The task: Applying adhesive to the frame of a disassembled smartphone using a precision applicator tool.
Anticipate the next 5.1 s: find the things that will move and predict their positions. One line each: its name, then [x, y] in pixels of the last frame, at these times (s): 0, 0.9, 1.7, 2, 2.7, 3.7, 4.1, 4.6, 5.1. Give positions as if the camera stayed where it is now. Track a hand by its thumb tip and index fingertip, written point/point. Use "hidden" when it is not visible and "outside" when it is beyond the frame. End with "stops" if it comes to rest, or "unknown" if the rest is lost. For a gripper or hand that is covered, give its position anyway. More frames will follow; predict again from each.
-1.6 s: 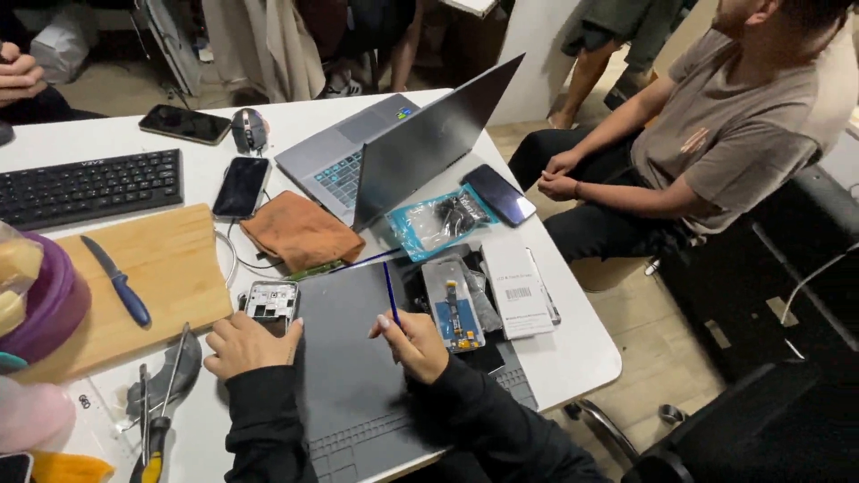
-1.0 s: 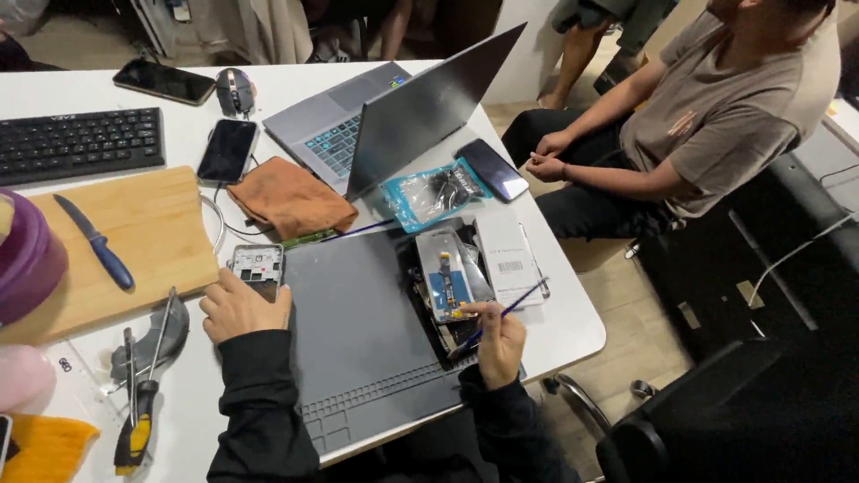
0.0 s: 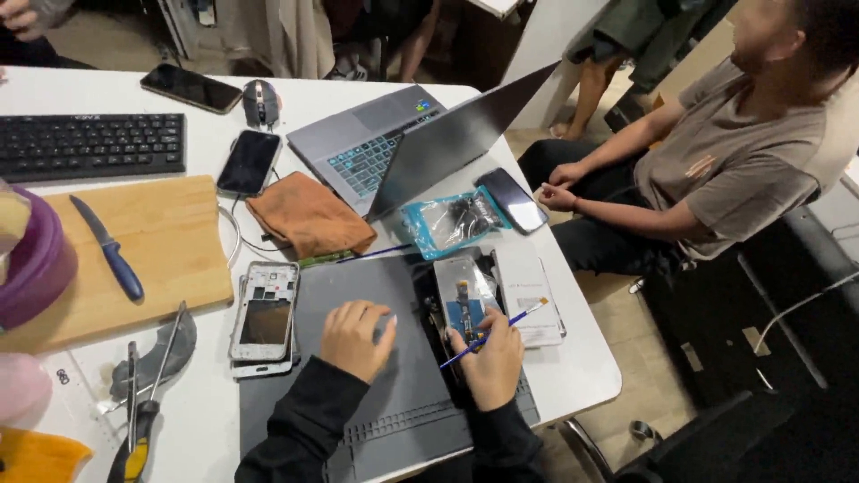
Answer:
thin blue-handled brush: [494, 334] [516, 341] [442, 374] [429, 380] [434, 376] [485, 318] [437, 279] [433, 285] [420, 291]
phone display panel with blue patch and flex cable: [463, 301] [472, 305] [366, 327] [353, 323] [365, 324] [377, 339] [377, 338] [379, 338] [377, 331]
left hand: [391, 320]/[387, 315] [412, 325]/[408, 326] [303, 303]/[379, 275] [300, 294]/[362, 278] [384, 305]/[340, 287] [357, 314]/[350, 323] [364, 309]/[364, 305] [383, 337]/[377, 319] [391, 349]/[387, 349]
right hand: [451, 332]/[482, 329] [485, 327]/[503, 335] [420, 351]/[430, 367] [380, 396]/[412, 374] [404, 368]/[424, 385] [467, 305]/[458, 307] [418, 279]/[412, 279] [420, 283]/[415, 289] [406, 287]/[401, 292]

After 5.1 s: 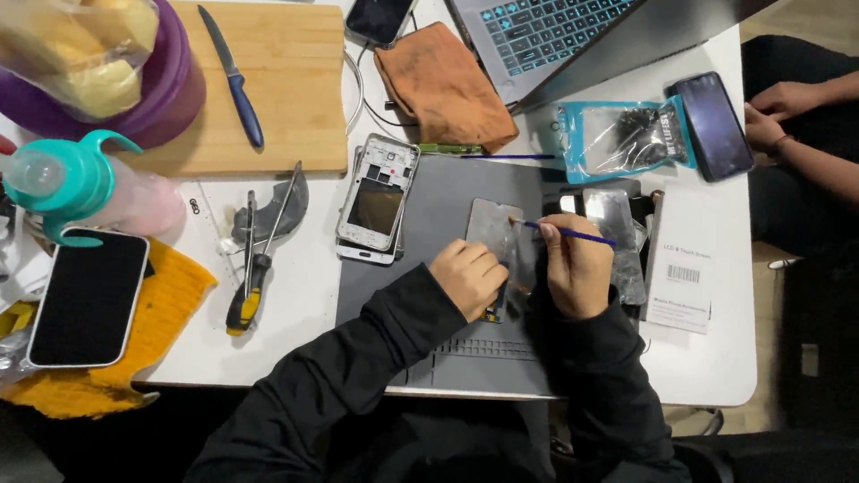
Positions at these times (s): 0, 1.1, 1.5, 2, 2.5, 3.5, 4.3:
thin blue-handled brush: [564, 232] [549, 240] [551, 235] [558, 233] [536, 245] stops
phone display panel with blue patch and flex cable: [491, 256] [495, 271] [498, 272] [499, 272] [496, 270] [490, 271] [488, 272]
left hand: [500, 280]/[496, 278] [508, 297]/[498, 298] [508, 304]/[499, 296] stops
right hand: [547, 221]/[538, 225] [530, 226]/[519, 227] [536, 221]/[526, 226] [542, 221]/[531, 226] [515, 234]/[507, 234] [520, 243]/[509, 249] [525, 243]/[512, 252]

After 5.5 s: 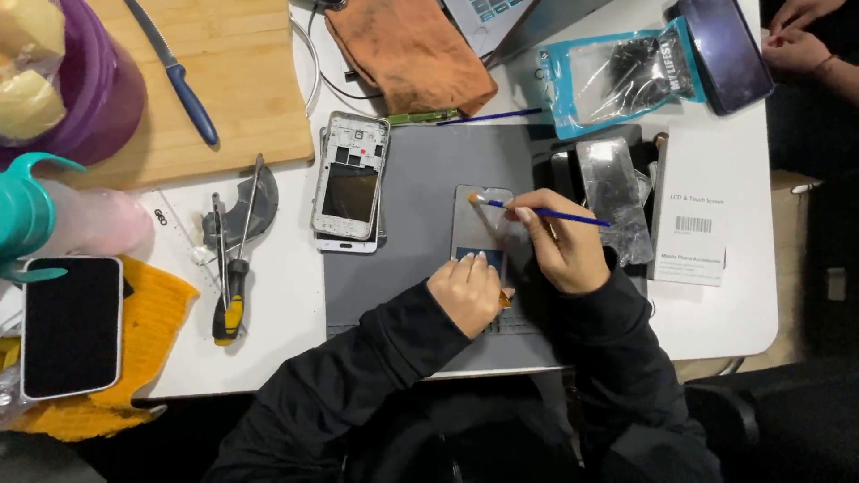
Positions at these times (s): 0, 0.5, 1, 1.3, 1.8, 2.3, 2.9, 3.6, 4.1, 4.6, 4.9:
thin blue-handled brush: [540, 212] [554, 206] [570, 201] [567, 210] [570, 216] [554, 225] [573, 222] [564, 220] [558, 216] [548, 217] [543, 219]
right hand: [518, 206]/[505, 207] [534, 200]/[522, 207] [549, 196]/[537, 207] [547, 205]/[539, 239] [548, 213]/[533, 228] [533, 220]/[522, 235] [551, 212]/[541, 229] [543, 200]/[526, 205] [537, 205]/[524, 219] [525, 208]/[518, 229] [522, 212]/[514, 235]

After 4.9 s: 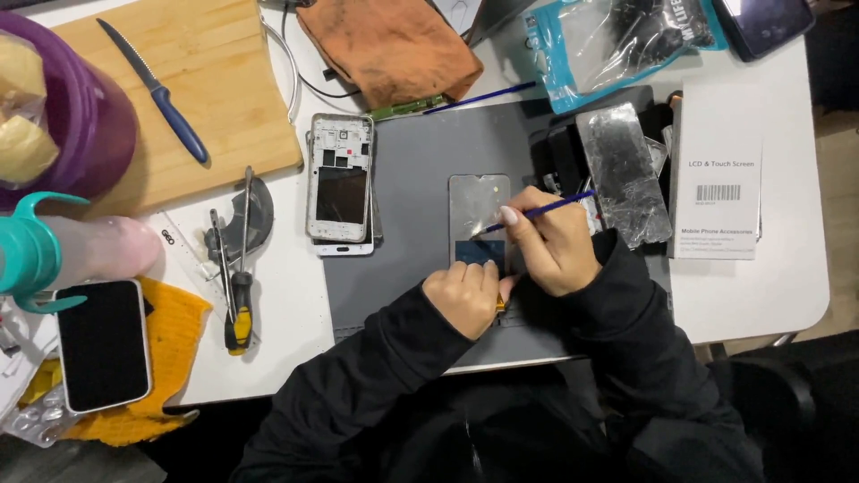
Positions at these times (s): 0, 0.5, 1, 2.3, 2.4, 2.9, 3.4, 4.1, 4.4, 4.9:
thin blue-handled brush: [532, 213] [533, 227] [552, 223] [531, 244] [534, 245] [523, 252] [511, 291] [503, 281] [511, 298] [516, 309]
left hand: [507, 283]/[491, 264] [500, 283]/[491, 266] [514, 282]/[489, 268] [517, 335]/[510, 314] [516, 337]/[508, 315] [517, 340]/[507, 316] [494, 350]/[493, 330] [488, 354]/[493, 335] stops
right hand: [507, 209]/[504, 232] [507, 224]/[507, 241] [529, 218]/[526, 233] [504, 241]/[500, 256] [508, 246]/[507, 265] [494, 251]/[495, 269] [483, 283]/[474, 288] [479, 278]/[476, 284] [485, 294]/[482, 305] [489, 304]/[487, 311]

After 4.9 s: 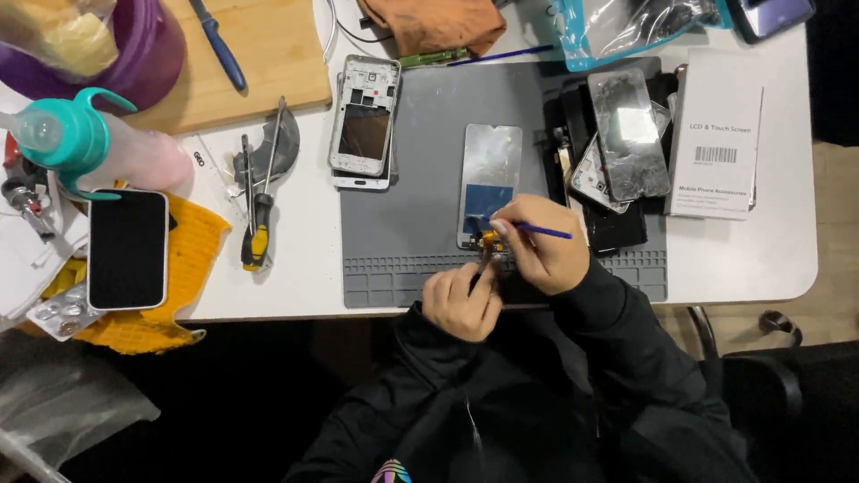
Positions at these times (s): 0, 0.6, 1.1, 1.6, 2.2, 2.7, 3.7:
thin blue-handled brush: [521, 227] [537, 200] [549, 195] [547, 187] [562, 187] [575, 195] [559, 211]
right hand: [497, 218]/[493, 231] [517, 199]/[512, 205] [526, 193]/[521, 203] [523, 185]/[525, 198] [533, 180]/[528, 196] [547, 185]/[543, 197] [541, 211]/[535, 220]

